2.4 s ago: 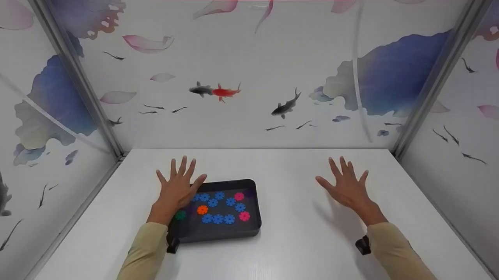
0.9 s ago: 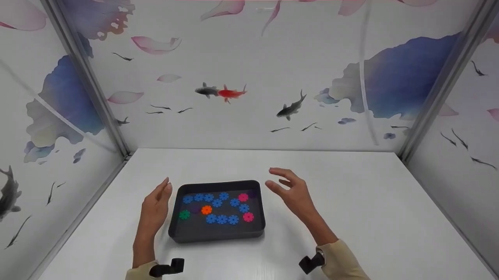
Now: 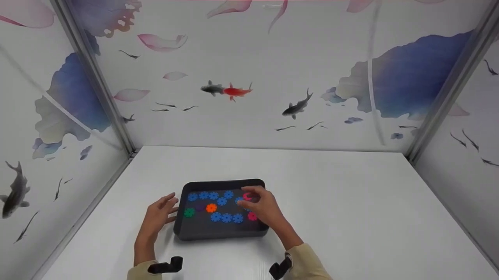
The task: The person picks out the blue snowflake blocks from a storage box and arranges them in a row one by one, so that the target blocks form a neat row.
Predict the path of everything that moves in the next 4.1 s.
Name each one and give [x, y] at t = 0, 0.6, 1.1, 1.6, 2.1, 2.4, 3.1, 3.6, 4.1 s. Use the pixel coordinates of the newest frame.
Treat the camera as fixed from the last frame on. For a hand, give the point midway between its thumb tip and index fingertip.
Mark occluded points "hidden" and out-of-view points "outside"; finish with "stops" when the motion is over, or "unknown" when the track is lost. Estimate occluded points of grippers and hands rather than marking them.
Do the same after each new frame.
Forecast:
left hand: [180, 195] [185, 207] stops
right hand: [243, 196] [239, 207] [239, 215] [240, 215] [241, 218] [242, 218] [242, 218] [243, 217] [242, 214]

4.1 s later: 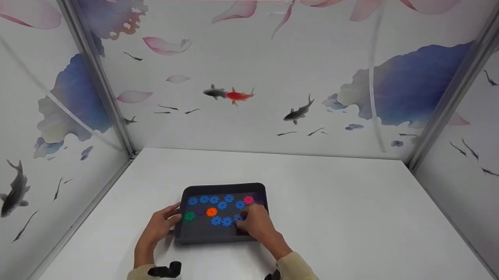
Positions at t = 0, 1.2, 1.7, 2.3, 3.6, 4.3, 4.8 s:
blue snowflake block: [238, 219] [270, 194] [283, 197] [287, 204] hidden [289, 206] [289, 206]
right hand: [242, 218] [273, 194] [287, 198] [291, 204] [271, 194] [244, 209] [236, 216]

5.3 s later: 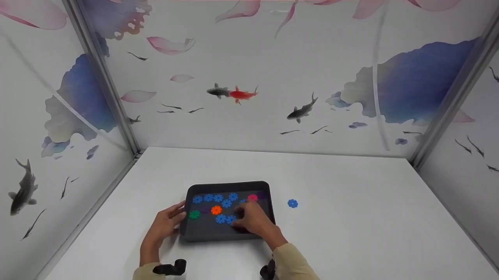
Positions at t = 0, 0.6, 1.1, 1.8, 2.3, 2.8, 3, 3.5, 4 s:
blue snowflake block: [231, 219] [231, 220] [229, 221] [240, 213] [259, 205] [287, 198] [294, 199] [303, 200] [303, 203]
right hand: [237, 218] [235, 220] [234, 222] [244, 214] [264, 206] [290, 200] [297, 200] [305, 202] [306, 203]

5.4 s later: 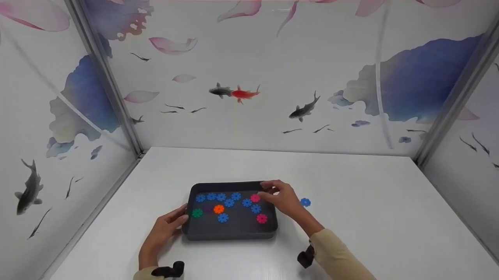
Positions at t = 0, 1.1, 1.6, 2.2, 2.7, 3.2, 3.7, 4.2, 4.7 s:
right hand: [263, 190] [229, 212] [228, 216] [227, 217] [227, 217] [227, 220] [228, 221] [229, 222] [233, 220]

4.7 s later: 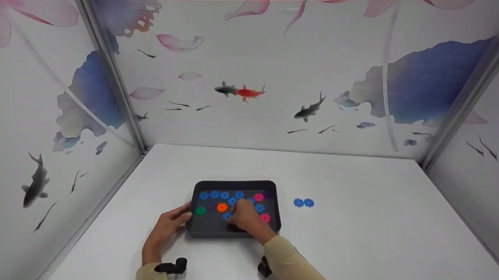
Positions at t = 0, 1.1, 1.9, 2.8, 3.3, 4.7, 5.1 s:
blue snowflake block: [228, 216] [236, 210] [267, 190] [318, 191] [320, 200] hidden [320, 203]
right hand: [236, 219] [244, 215] [273, 193] [323, 195] [326, 202] [286, 192] [269, 197]

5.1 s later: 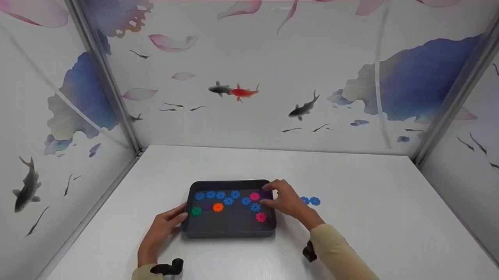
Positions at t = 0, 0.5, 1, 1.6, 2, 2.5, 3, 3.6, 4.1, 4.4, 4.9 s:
blue snowflake block: [255, 207] [255, 207] [254, 207] [254, 207] [255, 207] [255, 207] [256, 208] [257, 200] [272, 195] [286, 194] [307, 197]
right hand: [265, 196] [259, 202] [258, 207] [258, 208] [260, 208] [260, 209] [261, 210] [261, 200] [276, 197] [289, 197] [311, 200]

